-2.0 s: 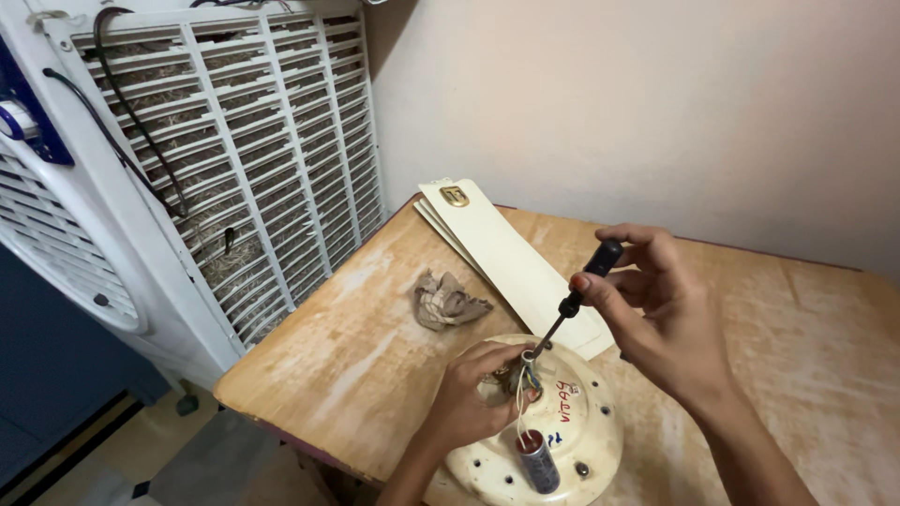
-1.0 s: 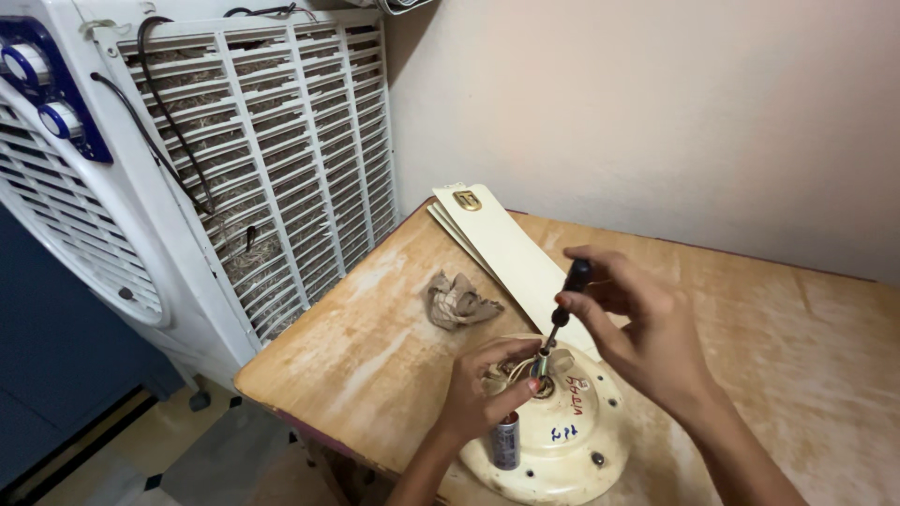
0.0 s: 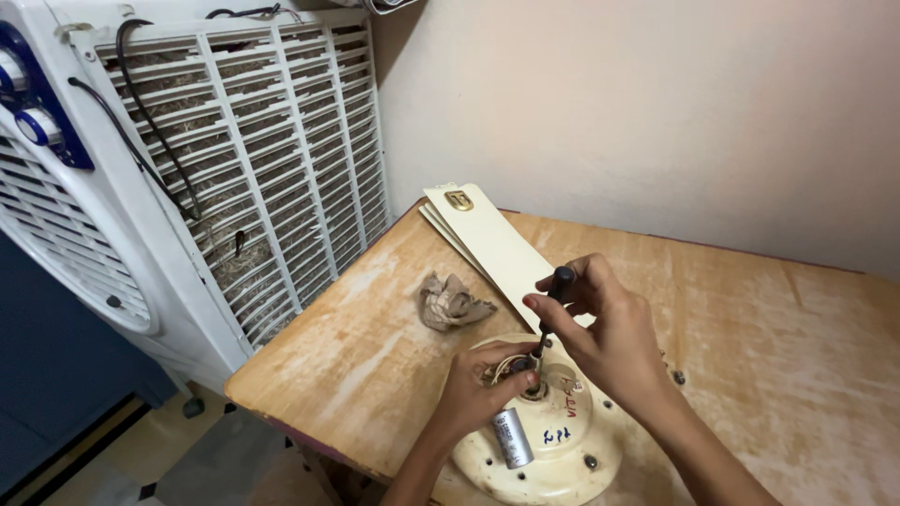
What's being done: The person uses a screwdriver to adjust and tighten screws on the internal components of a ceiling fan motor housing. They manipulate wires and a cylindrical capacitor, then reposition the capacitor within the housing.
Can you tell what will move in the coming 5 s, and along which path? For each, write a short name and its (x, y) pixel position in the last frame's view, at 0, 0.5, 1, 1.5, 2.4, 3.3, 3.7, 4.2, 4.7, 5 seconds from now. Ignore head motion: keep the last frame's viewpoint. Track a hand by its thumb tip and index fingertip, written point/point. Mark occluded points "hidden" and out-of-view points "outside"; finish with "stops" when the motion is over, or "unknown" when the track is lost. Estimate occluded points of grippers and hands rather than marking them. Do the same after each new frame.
black-handled screwdriver: (551, 312) (528, 308) (527, 319) (605, 306) (713, 468) (705, 451) stops
silver cylindrical capacitor with wires: (512, 437) (509, 432) (512, 435) (516, 436) (514, 441) (514, 441) (514, 441) (513, 441) (465, 380) (493, 304)
left hand: (532, 379)/(535, 345) (529, 376)/(535, 345) (528, 379)/(535, 343) (530, 375)/(532, 346) outside outside (483, 473)/(478, 429) (486, 460)/(518, 424) (474, 388)/(466, 357) (492, 317)/(485, 288)
right hand: (537, 299)/(560, 285) (554, 308)/(560, 270) (540, 303)/(568, 282) (626, 286)/(655, 271) (693, 487)/(693, 457) (637, 456)/(645, 423) (596, 446)/(619, 404) (574, 374)/(572, 358) (559, 327)/(552, 306) (541, 334)/(534, 292)

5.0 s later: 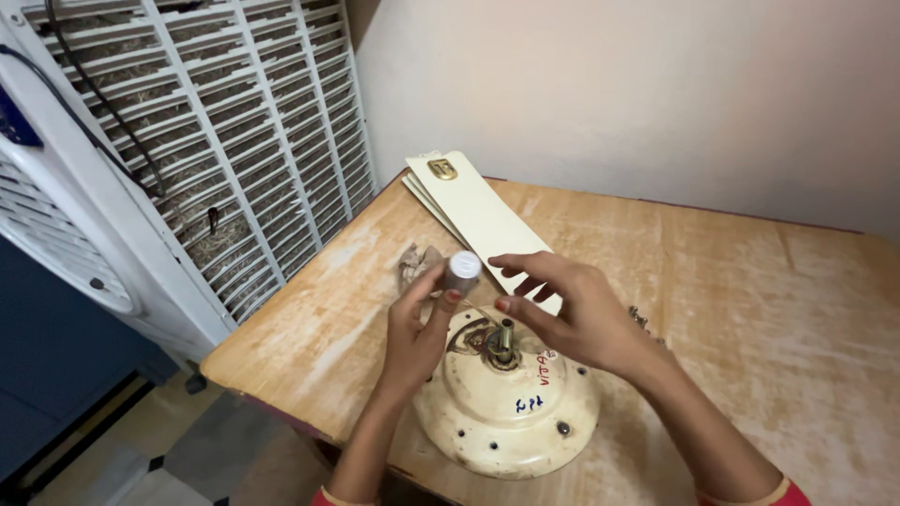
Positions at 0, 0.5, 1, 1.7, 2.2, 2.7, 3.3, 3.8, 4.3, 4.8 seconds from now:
silver cylindrical capacitor with wires: (460, 275) (510, 285) (533, 292) (540, 318) (538, 306) (533, 310) (544, 338) (537, 358) (533, 367) (533, 373)
left hand: (457, 288)/(452, 259) (480, 307)/(469, 268) (514, 365)/(479, 301) (509, 365)/(474, 309) (525, 379)/(482, 306) (519, 371)/(480, 310) (494, 376)/(486, 326) (495, 393)/(503, 359) (491, 385)/(506, 347) (492, 384)/(504, 348)
right hand: (500, 304)/(495, 261) (521, 296)/(527, 276) (535, 308)/(528, 281) (538, 342)/(522, 290) (534, 324)/(529, 297) (536, 326)/(529, 303) (546, 331)/(527, 321) (550, 368)/(540, 337) (540, 386)/(542, 349) (543, 389)/(551, 360)

